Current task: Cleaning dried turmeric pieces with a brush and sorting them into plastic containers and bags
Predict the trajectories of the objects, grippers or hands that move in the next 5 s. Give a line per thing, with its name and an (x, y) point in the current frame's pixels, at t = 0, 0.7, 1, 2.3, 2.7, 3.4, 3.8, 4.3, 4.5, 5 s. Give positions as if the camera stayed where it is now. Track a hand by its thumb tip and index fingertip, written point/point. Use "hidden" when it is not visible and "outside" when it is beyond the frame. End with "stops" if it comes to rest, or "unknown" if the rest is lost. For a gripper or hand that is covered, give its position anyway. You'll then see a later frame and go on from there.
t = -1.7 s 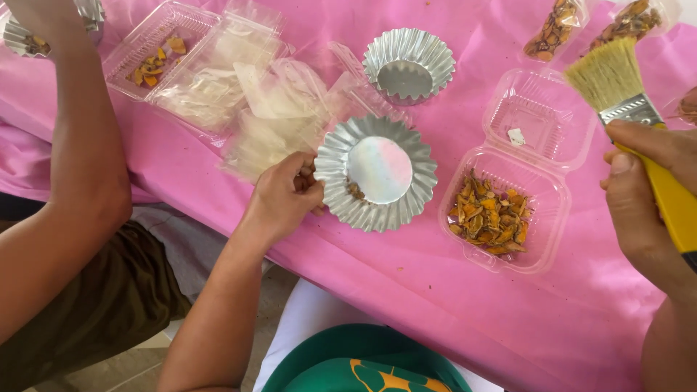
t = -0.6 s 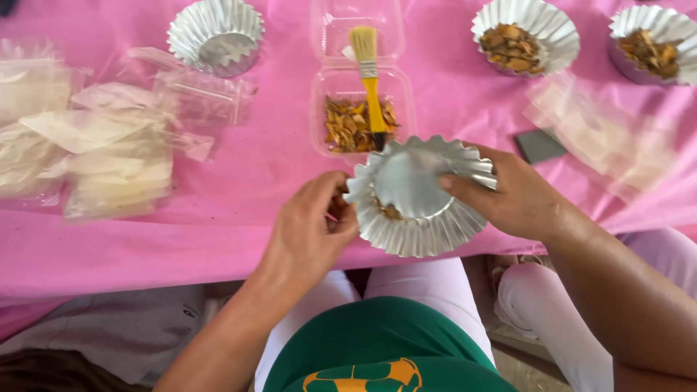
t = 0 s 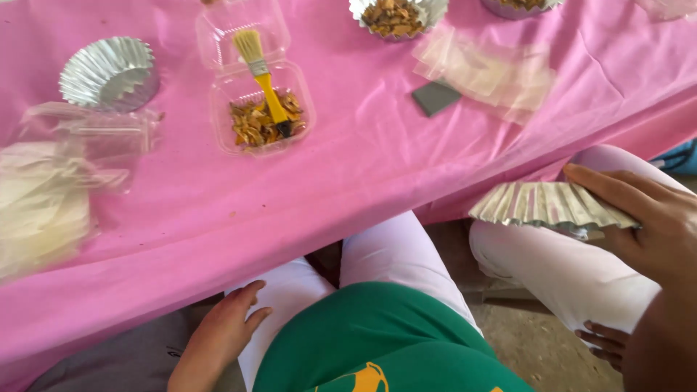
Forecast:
large fluted metal tin: (550, 207) (457, 120) (386, 108) (394, 102) stops
small clear zip bag: hidden hidden hidden (117, 81) (158, 74) (148, 75) (170, 89) (207, 144) (191, 148) (198, 138)
left hand: (271, 312)/(264, 285) (259, 311)/(240, 290) (259, 310)/(236, 291) (105, 196)/(24, 154) (138, 139)/(101, 98) (179, 119)/(174, 103) (224, 157)/(195, 103) (237, 186)/(150, 73) (241, 187)/(133, 71) (249, 178)/(139, 62)
right hand: (594, 212)/(572, 167) (491, 117)/(505, 77) (418, 84)/(427, 63) (186, 84)/(165, 66) (242, 81)/(224, 62) (172, 86)/(166, 92) (204, 88)/(205, 106) (195, 107)/(211, 126) (193, 108)/(194, 122) (185, 120)/(183, 123)

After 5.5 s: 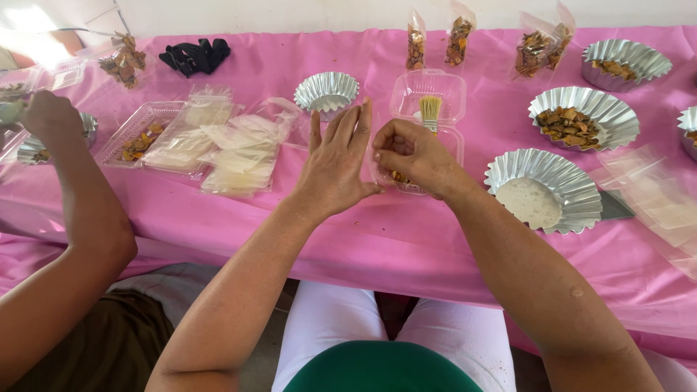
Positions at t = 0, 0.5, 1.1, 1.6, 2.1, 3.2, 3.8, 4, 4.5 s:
small clear zip bag: (370, 152) (373, 157) (383, 144) (379, 138) (389, 133) (360, 132) (374, 141) (368, 145) (375, 144)
left hand: (379, 195)/(370, 100) (372, 185)/(373, 111) (390, 163)/(370, 137) (361, 158)/(353, 172) (368, 151)/(358, 149) (362, 171)/(352, 173) (365, 177)/(356, 181) (360, 177)/(352, 184) (361, 209)/(340, 154)
right hand: (375, 157)/(375, 149) (381, 161)/(377, 151) (389, 135)/(396, 139) (377, 154)/(381, 160) (390, 148)/(396, 154) (375, 166)/(360, 140) (380, 166)/(371, 126) (378, 168)/(363, 131) (385, 161)/(373, 124)

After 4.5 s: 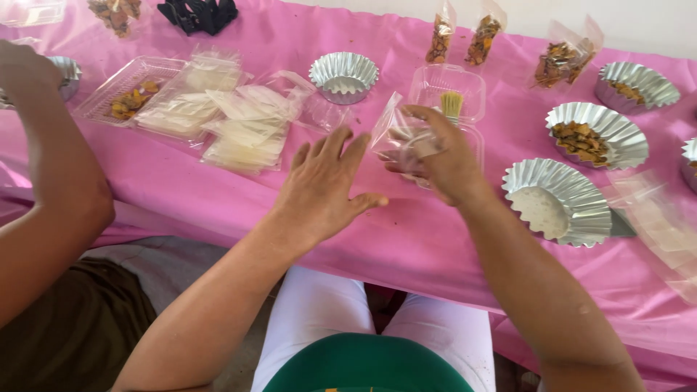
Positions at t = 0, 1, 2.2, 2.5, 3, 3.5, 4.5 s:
yellow-handled paintbrush: (451, 107) (451, 107) (451, 107) (451, 107) (451, 107) (441, 125) (492, 108)
small clear zip bag: (401, 133) (388, 156) (384, 148) (394, 146) (385, 139) (366, 127) (358, 131)
left hand: (382, 199)/(367, 138) (369, 197)/(378, 104) (367, 166)/(380, 106) (370, 165)/(385, 115) (369, 162)/(374, 106) (356, 151)/(352, 87) (354, 158)/(343, 86)
right hand: (410, 152)/(401, 111) (380, 156)/(388, 148) (387, 148)/(393, 136) (395, 147)/(395, 139) (433, 129)/(433, 114) (453, 161)/(459, 136) (527, 147)/(521, 128)

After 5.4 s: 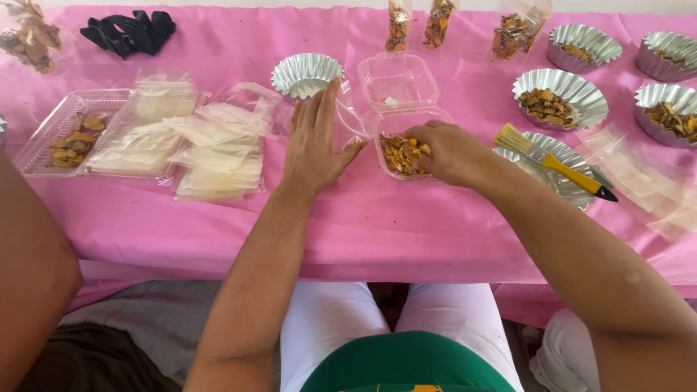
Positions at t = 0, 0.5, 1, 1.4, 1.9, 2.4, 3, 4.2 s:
small clear zip bag: (352, 118) (367, 117) (391, 91) (379, 91) (369, 90) (354, 87) (365, 87) (352, 96)
pinch of dried turmeric: hidden (425, 114) (404, 76) (385, 88) (370, 114) (354, 107) (358, 113) hidden
left hand: (370, 140)/(334, 80) (377, 142)/(351, 76) (401, 121)/(367, 54) (395, 118)/(354, 53) (392, 105)/(338, 47) (374, 102)/(325, 46) (379, 115)/(338, 50) (374, 108)/(331, 53)
right hand: (422, 163)/(406, 139) (422, 115)/(415, 102) (402, 74)/(395, 71) (387, 84)/(376, 79) (383, 74)/(375, 63) (414, 154)/(403, 141) (396, 67)/(389, 48) (410, 134)/(402, 125)

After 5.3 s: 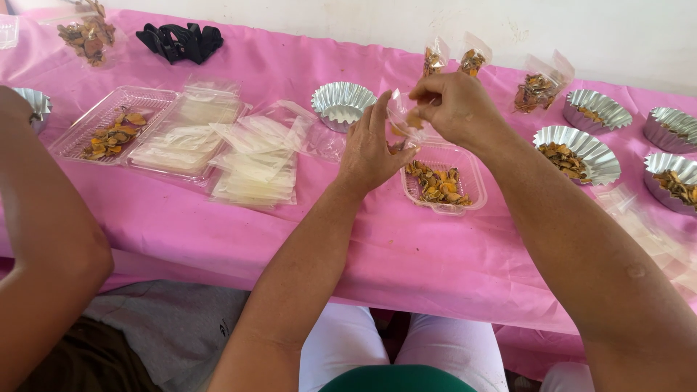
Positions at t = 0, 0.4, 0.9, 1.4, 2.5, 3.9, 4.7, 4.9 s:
small clear zip bag: (402, 122) (401, 126) (403, 131) (403, 133) (428, 121) (403, 142) (411, 140) (409, 140)
left hand: (416, 149)/(390, 93) (420, 154)/(397, 94) (411, 155)/(398, 96) (417, 156)/(400, 94) (425, 156)/(390, 89) (423, 164)/(406, 103) (417, 165)/(411, 105) (416, 166)/(409, 106)
right hand: (418, 109)/(412, 98) (407, 139)/(412, 135) (406, 139)/(409, 140) (407, 140)/(408, 141) (446, 110)/(460, 114) (399, 142)/(405, 159) (417, 134)/(416, 129) (408, 131)/(416, 132)

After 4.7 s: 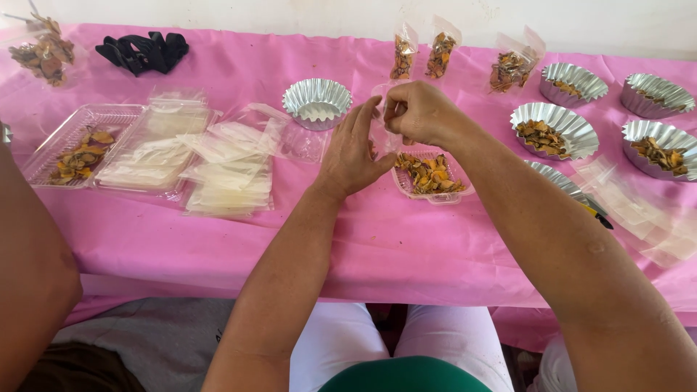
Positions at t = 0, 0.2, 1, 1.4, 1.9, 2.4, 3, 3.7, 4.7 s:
small clear zip bag: (382, 133) (381, 133) (373, 129) (376, 127) (378, 126) (381, 134) (375, 122) (372, 125) (364, 122)
clump of dried turmeric slices: hidden hidden (430, 179) (432, 163) (400, 111) (401, 126) (377, 113) (373, 127) (363, 130)
left hand: (391, 157)/(378, 97) (391, 158)/(376, 98) (391, 148)/(363, 97) (390, 150)/(364, 98) (386, 151)/(363, 96) (392, 156)/(370, 102) (392, 143)/(356, 92) (392, 142)/(356, 92) (400, 146)/(344, 81)
right hand: (387, 126)/(385, 121) (379, 124)/(386, 123) (427, 181)/(415, 159) (425, 154)/(418, 156) (404, 107)/(401, 94) (407, 117)/(390, 119) (384, 110)/(381, 105) (377, 96)/(372, 102) (370, 112)/(378, 122)

